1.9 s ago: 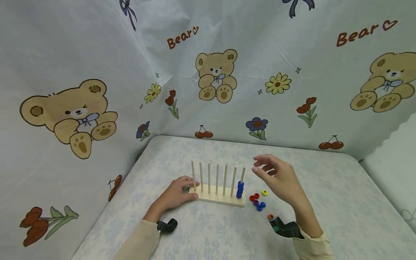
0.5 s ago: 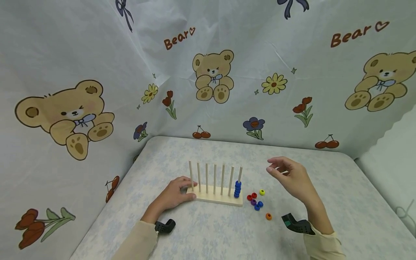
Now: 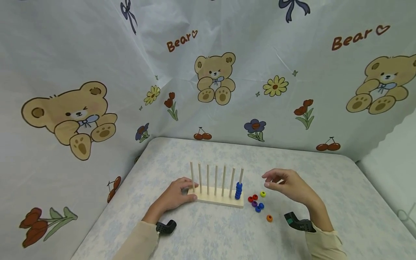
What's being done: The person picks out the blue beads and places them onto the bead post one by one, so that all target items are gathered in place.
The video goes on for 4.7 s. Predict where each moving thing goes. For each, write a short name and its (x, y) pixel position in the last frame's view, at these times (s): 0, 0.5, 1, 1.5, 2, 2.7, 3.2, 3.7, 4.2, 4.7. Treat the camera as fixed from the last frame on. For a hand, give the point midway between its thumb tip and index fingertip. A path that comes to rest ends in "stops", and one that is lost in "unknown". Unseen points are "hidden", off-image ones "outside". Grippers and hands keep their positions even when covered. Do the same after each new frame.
right hand: (267, 183) (265, 192) (264, 200) (264, 203) (263, 206) (263, 207) (263, 208) (263, 208) (263, 206) (264, 203)

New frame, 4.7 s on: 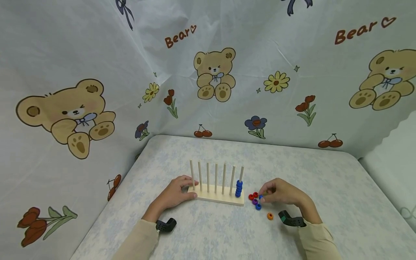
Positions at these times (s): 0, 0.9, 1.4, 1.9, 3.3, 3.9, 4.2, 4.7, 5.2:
blue bead: (261, 196) (258, 184) (258, 181) (260, 177) (259, 170) (254, 163) (251, 163) stops
right hand: (264, 201) (261, 187) (261, 184) (262, 180) (260, 171) (256, 165) (253, 165) (254, 164) (255, 161)

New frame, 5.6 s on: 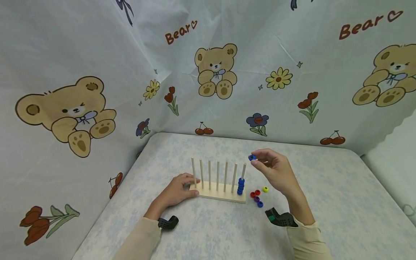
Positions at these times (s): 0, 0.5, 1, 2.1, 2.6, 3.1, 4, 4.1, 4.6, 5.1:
blue bead: (252, 157) (249, 158) (246, 159) (245, 163) (245, 163) (245, 164) (242, 178) stops
right hand: (256, 159) (252, 160) (249, 161) (248, 164) stops

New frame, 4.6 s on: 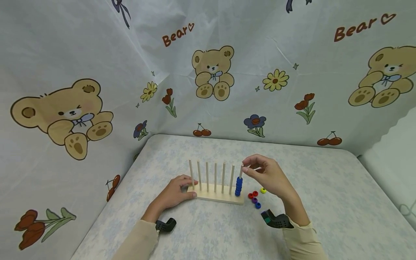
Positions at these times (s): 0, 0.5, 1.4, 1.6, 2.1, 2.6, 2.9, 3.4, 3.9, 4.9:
right hand: (246, 168) (246, 169) (255, 174) (258, 176) (264, 179) (266, 179) (266, 180) (263, 186) (261, 196) (259, 207)

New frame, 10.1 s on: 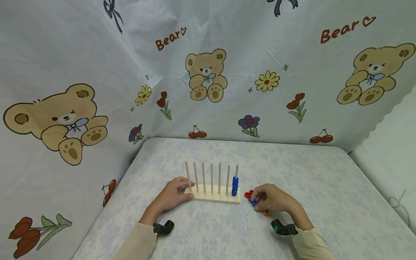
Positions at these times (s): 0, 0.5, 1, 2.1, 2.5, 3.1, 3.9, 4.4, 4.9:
blue bead: (254, 204) (254, 202) (254, 198) (254, 191) (254, 188) (254, 185) (254, 178) (252, 171) (250, 164)
right hand: (257, 207) (256, 206) (256, 201) (256, 194) (256, 191) (255, 188) (253, 180) (253, 173) (250, 166)

